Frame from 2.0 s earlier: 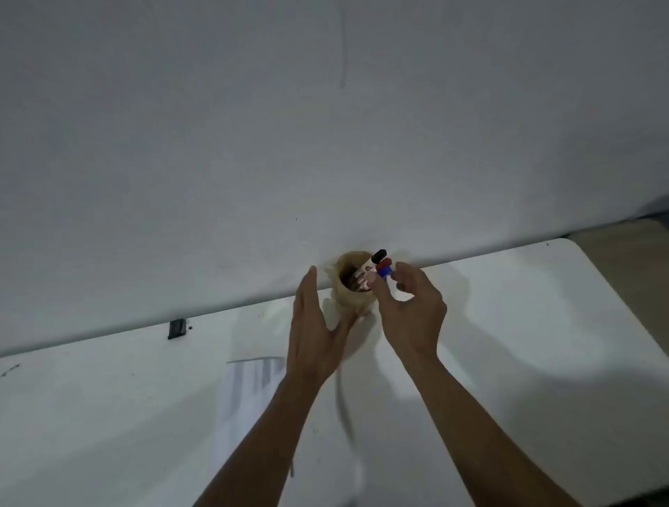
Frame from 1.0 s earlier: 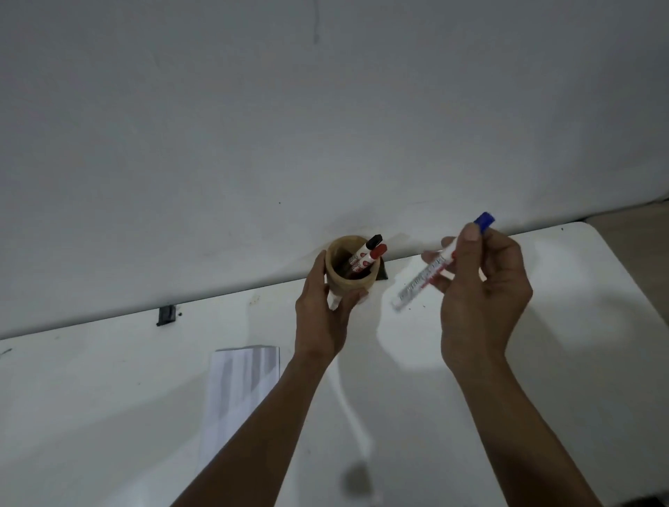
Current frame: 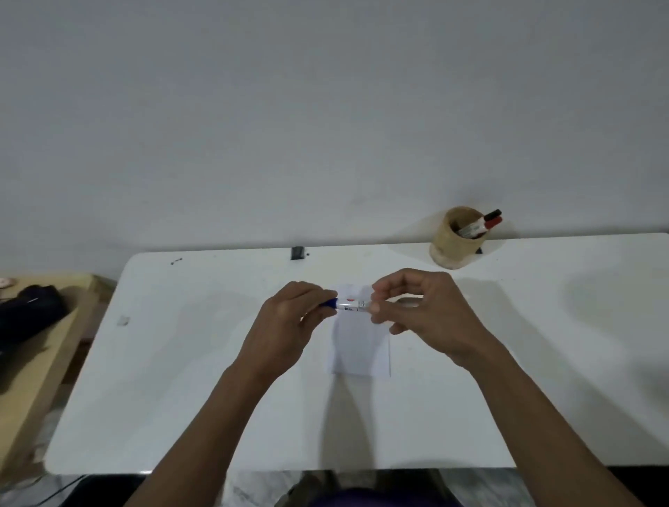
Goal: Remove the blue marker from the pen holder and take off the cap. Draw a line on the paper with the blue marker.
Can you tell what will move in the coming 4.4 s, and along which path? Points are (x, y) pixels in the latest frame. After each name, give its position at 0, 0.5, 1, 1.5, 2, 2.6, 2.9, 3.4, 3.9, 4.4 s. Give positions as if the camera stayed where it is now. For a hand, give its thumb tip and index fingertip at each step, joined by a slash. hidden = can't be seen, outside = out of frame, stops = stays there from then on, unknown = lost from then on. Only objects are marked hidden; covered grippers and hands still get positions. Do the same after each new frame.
blue marker: (368, 305) (357, 326) (384, 296) (395, 292) (390, 291) (368, 289) (367, 288) (366, 288) (367, 287) (374, 275)
blue marker cap: (328, 303) (305, 348) (289, 285) stops
left hand: (329, 309)/(332, 296) (303, 353)/(307, 354) (287, 286)/(286, 287) (294, 294)/(279, 279) (335, 331)/(331, 309) (337, 338)/(330, 307) (337, 337)/(329, 307) (338, 337)/(329, 308) (337, 339)/(329, 308) (298, 289)/(291, 266)
right hand: (372, 305)/(378, 293) (343, 319)/(336, 329) (373, 290)/(368, 295) (382, 287)/(380, 293) (366, 289)/(373, 286) (342, 288)/(349, 288) (340, 288)/(349, 289) (340, 288)/(348, 291) (340, 288)/(348, 290) (348, 280)/(353, 269)

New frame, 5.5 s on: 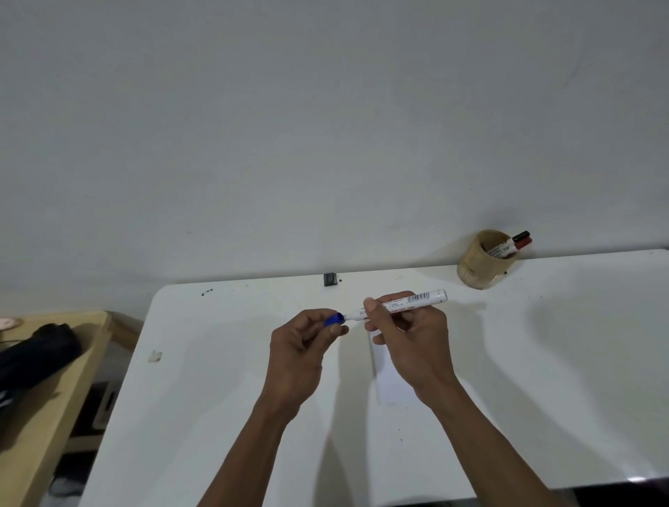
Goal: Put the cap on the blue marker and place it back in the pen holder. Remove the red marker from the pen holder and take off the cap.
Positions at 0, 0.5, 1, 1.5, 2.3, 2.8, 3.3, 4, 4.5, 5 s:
blue marker: (396, 305) (391, 316) (421, 331) (487, 313) (519, 225) (505, 242) stops
blue marker cap: (333, 320) (336, 331) (363, 335) (455, 294) (538, 209) (530, 222) (523, 235) stops
red marker: (509, 251) (509, 251) (509, 251) (509, 251) (509, 251) (509, 251) (508, 251) (605, 240) (501, 313) (412, 382)
red marker cap: (524, 243) (524, 243) (524, 243) (524, 243) (524, 243) (523, 244) (522, 246) (642, 211) (481, 289) (378, 375)
left hand: (337, 329)/(339, 319) (339, 334)/(343, 329) (363, 340)/(371, 337) (464, 298)/(469, 291) (515, 267)/(487, 235) (512, 268)/(488, 238) (509, 268)/(493, 237) (508, 272)/(481, 240) (462, 301)/(463, 272) (381, 380)/(383, 370)
right hand: (371, 302)/(372, 311) (361, 315)/(361, 324) (401, 335)/(403, 322) (479, 322)/(477, 302) (530, 213)/(542, 201) (517, 224)/(519, 223) (512, 245)/(520, 248) (632, 211)/(637, 212) (489, 309)/(490, 299) (417, 395)/(419, 379)

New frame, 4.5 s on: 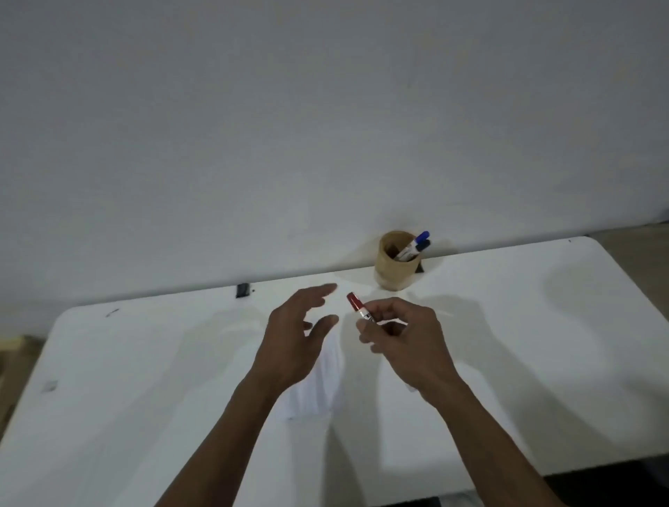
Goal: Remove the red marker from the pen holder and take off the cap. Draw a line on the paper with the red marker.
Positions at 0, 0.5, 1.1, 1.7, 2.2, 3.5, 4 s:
red marker: (375, 325) (264, 410) (278, 369) (327, 325) (335, 317) (316, 318) (315, 319)
red marker cap: (354, 301) (224, 406) (228, 393) (236, 325) (243, 323) stops
left hand: (335, 315)/(335, 285) (232, 408)/(237, 397) (226, 396)/(231, 399) (235, 329)/(235, 330) (241, 329)/(227, 314) (283, 365)/(276, 345) (283, 365)/(276, 344)
right hand: (360, 323)/(363, 312) (260, 424)/(267, 406) (255, 366)/(244, 380) (310, 321)/(305, 332) (313, 320)/(315, 320) (290, 321)/(298, 323) (289, 324)/(297, 326)

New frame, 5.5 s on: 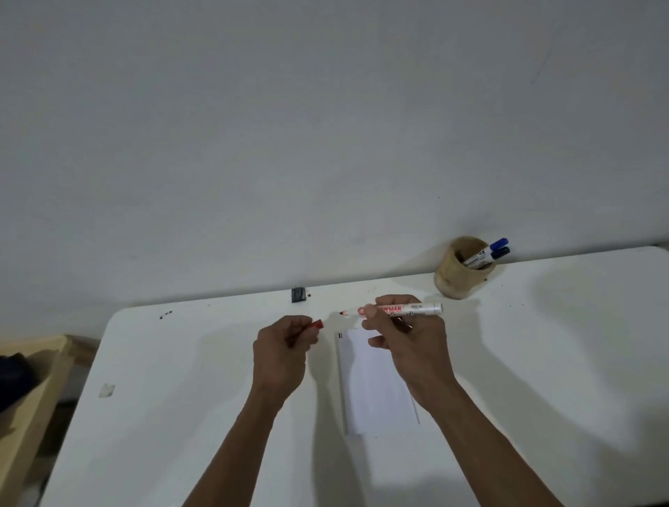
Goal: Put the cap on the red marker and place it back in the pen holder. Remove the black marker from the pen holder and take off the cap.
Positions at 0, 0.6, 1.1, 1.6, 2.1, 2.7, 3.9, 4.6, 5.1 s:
red marker: (393, 309) (368, 344) (382, 360) (433, 355) (551, 237) (485, 246) (481, 255) stops
red marker cap: (316, 326) (310, 361) (322, 382) (393, 332) (582, 203) hidden (498, 245) stops
black marker: (484, 261) (484, 261) (484, 261) (484, 261) (484, 261) (484, 261) (549, 241) (455, 348) (383, 392)
black marker cap: (501, 252) (501, 252) (501, 252) (501, 252) (501, 252) (501, 252) (595, 227) (432, 333) (326, 408)
left hand: (312, 331)/(313, 326) (304, 370)/(308, 359) (324, 387)/(332, 384) (399, 340)/(405, 346) (479, 287)/(448, 253) (496, 279)/(466, 245) (485, 285)/(465, 249) (429, 333)/(434, 310) (327, 411)/(333, 402)
right hand: (369, 308)/(375, 305) (335, 346)/(340, 356) (344, 367)/(348, 369) (441, 378)/(451, 368) (544, 246)/(599, 187) (509, 226)/(517, 225) (581, 223)/(587, 231) (435, 352)/(441, 339) (396, 400)/(404, 380)

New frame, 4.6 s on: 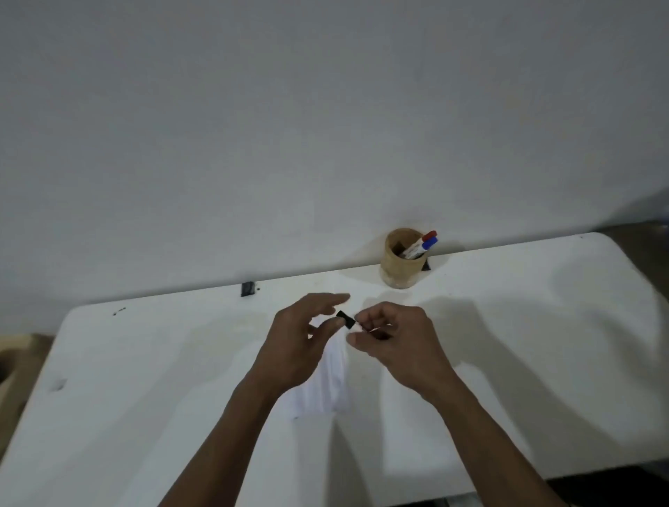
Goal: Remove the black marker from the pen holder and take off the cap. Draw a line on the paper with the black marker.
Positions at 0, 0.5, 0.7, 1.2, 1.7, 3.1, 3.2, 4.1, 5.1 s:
black marker: (370, 333) (287, 377) (289, 382) (319, 351) (342, 327) (322, 318) (322, 318) (322, 318) (338, 318)
black marker cap: (346, 319) (233, 389) (233, 402) (228, 373) (246, 322) stops
left hand: (340, 319)/(347, 297) (239, 394)/(244, 385) (239, 403)/(244, 398) (233, 375)/(232, 375) (248, 325)/(245, 324) (285, 363)/(279, 344) (285, 363)/(279, 342) (284, 363)/(278, 342) (279, 362)/(270, 343)
right hand: (348, 337)/(356, 324) (292, 380)/(305, 363) (261, 389)/(263, 386) (302, 347)/(295, 355) (324, 325)/(321, 333) (296, 320)/(307, 324) (296, 319)/(307, 323) (294, 321)/(308, 325) (308, 324)/(311, 315)

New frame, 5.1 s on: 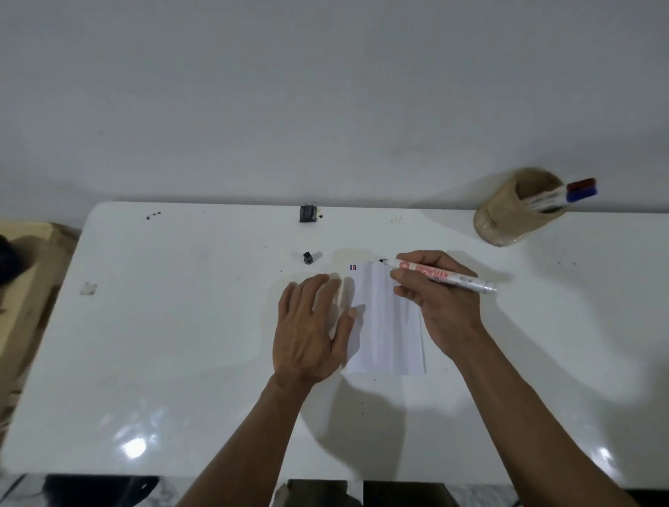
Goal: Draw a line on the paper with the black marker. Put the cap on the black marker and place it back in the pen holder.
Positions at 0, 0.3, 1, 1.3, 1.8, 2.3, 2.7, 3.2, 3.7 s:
black marker: (440, 275) (449, 285) (446, 261) (435, 296) (421, 344) (391, 359) (496, 318) (648, 149) (566, 181)
black marker cap: (307, 257) (307, 257) (344, 260) (343, 292) (330, 344) (338, 322) (499, 271) outside (597, 167)
left hand: (347, 310)/(335, 285) (314, 264)/(302, 237) (337, 269)/(342, 259) (334, 302)/(343, 292) (328, 344)/(338, 340) (339, 330)/(346, 313) (484, 295)/(475, 257) (538, 231)/(497, 178) (555, 229)/(533, 179)
right hand: (394, 275)/(405, 265) (409, 280)/(418, 264) (408, 250)/(412, 260) (393, 287)/(396, 296) (366, 339)/(367, 348) (406, 383)/(417, 372) (482, 316)/(497, 271) outside (582, 168)/(598, 161)

